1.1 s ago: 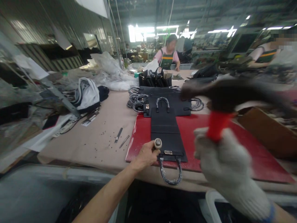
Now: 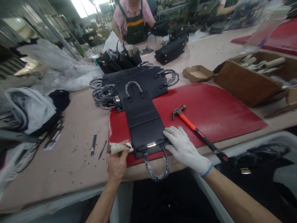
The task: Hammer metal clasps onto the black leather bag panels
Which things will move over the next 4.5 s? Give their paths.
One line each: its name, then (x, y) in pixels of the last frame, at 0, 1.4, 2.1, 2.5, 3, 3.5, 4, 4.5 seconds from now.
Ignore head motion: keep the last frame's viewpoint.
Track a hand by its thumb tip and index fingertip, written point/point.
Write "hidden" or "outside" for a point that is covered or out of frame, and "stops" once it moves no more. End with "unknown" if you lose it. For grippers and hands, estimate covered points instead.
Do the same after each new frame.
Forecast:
claw hammer with orange and black handle: (195, 129) (195, 129) (195, 129) (195, 129) (195, 129) (195, 129) (197, 130) (225, 133)
tape-wrapped punch tool: (119, 148) (152, 143) (154, 146) (154, 141) (157, 139) (158, 137) (160, 133) (161, 133)
left hand: (130, 148)/(129, 146) (161, 142)/(158, 138) (162, 144)/(160, 140) (162, 141)/(161, 137) (163, 141)/(163, 136) stops
right hand: (169, 144)/(163, 133) (169, 145)/(165, 131) (169, 144)/(166, 130) (170, 145)/(165, 130) (170, 145)/(166, 130) (175, 140)/(173, 128) (197, 133)/(195, 127) (216, 130)/(214, 136)

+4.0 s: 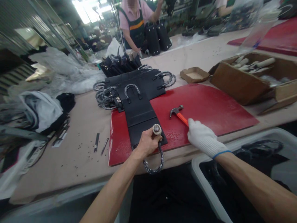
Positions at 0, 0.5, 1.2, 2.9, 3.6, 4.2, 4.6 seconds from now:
claw hammer with orange and black handle: (191, 127) (206, 125) (213, 129) (182, 125) stops
tape-wrapped punch tool: (157, 130) (156, 130) (156, 130) (86, 139) (83, 150) (79, 151) (74, 151)
left hand: (160, 137)/(160, 134) (160, 137)/(161, 134) (160, 137)/(160, 137) (91, 144)/(87, 148) (85, 156)/(80, 161) unknown
right hand: (191, 129)/(190, 125) (198, 121)/(199, 128) (199, 126)/(198, 129) (163, 139)/(158, 129) (163, 141)/(162, 136) (162, 141)/(161, 130) (161, 138)/(160, 128)

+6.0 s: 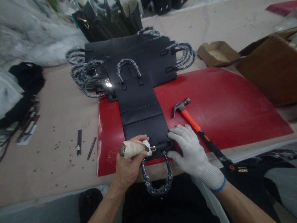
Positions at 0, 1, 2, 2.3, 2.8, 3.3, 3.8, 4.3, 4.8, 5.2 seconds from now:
tape-wrapped punch tool: (135, 149) (57, 149) (55, 156) stops
flat dark metal chisel: (79, 142) (79, 142) (79, 142) (79, 142) (79, 142) (79, 142) (77, 137) (78, 137) (117, 149) (132, 148)
left hand: (145, 150)/(143, 146) (59, 154)/(55, 158) (132, 157)/(136, 155) (141, 153)/(142, 151) (131, 160)/(138, 161) (132, 167)/(140, 163) (81, 141)/(80, 141) (83, 139)/(78, 143) (118, 155)/(113, 146) (136, 152)/(133, 149)
right hand: (169, 150)/(167, 136) (166, 146)/(166, 134) (163, 147)/(160, 148) (162, 146)/(159, 147) (170, 149)/(162, 152) (169, 154)/(160, 155) (159, 152)/(154, 140) (160, 155)/(154, 144) stops

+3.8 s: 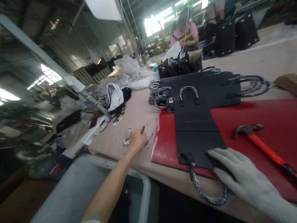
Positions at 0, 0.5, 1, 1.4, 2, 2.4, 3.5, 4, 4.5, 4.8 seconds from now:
claw hammer with orange and black handle: (280, 161) (280, 161) (280, 161) (280, 161) (280, 161) (280, 161) (283, 167) outside outside outside
flat dark metal chisel: (142, 131) (143, 131) (174, 145) (187, 149) (188, 151) (188, 151) (194, 151) (198, 150) stops
left hand: (146, 133)/(144, 134) (146, 133)/(143, 134) (180, 145)/(173, 141) (194, 151)/(190, 148) (195, 152)/(191, 150) (195, 152)/(193, 150) (198, 154)/(202, 154) (200, 156)/(204, 155) stops
right hand: (216, 166)/(209, 153) (216, 168)/(209, 155) (216, 168)/(209, 156) (217, 167)/(210, 155) (217, 167)/(210, 156) (217, 167)/(211, 156) (288, 176)/(292, 165) (274, 163)/(272, 168) (288, 165)/(288, 177) outside/(293, 174)

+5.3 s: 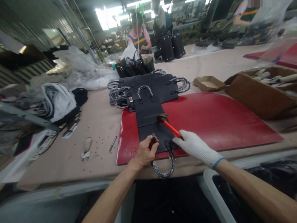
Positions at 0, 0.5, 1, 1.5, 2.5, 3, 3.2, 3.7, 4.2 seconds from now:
claw hammer with orange and black handle: (183, 139) (179, 139) (178, 140) (179, 141) (190, 130) (206, 144) (199, 147) (197, 136) (197, 136)
flat dark metal chisel: (153, 139) (150, 142) (151, 140) (153, 139) (158, 139) (158, 138) (157, 140) (157, 139) (107, 130)
left hand: (156, 142)/(157, 141) (154, 145)/(156, 144) (153, 142)/(155, 140) (155, 141)/(157, 140) (158, 142)/(161, 141) (158, 143)/(161, 141) (158, 143)/(161, 141) (160, 143)/(161, 142) (111, 133)/(111, 135)
right hand: (175, 137)/(180, 141) (173, 138)/(177, 141) (173, 139)/(177, 141) (174, 139)/(177, 141) (185, 129)/(190, 139) (202, 145)/(199, 150) (195, 147)/(195, 155) (177, 140)/(178, 131) (166, 146)/(163, 134)

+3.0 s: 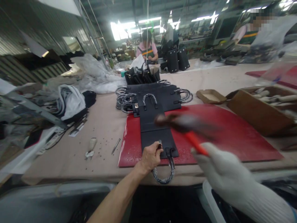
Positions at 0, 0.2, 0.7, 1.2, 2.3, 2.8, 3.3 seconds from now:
claw hammer with orange and black handle: (204, 154) (198, 157) (198, 147) stops
flat dark metal chisel: (160, 145) (159, 146) (159, 145) (112, 132) (109, 143) stops
thin round metal hole punch: (116, 146) (116, 146) (116, 146) (116, 146) (149, 141) (153, 142) (156, 143)
left hand: (160, 149)/(162, 148) (160, 149)/(162, 148) (161, 150)/(162, 149) (116, 136)/(115, 137) (150, 139)/(146, 137) (155, 141)/(153, 142) (157, 146)/(160, 146)
right hand: (200, 153)/(197, 158) (194, 156)/(194, 164) (178, 148)/(179, 140) (166, 153)/(165, 142) stops

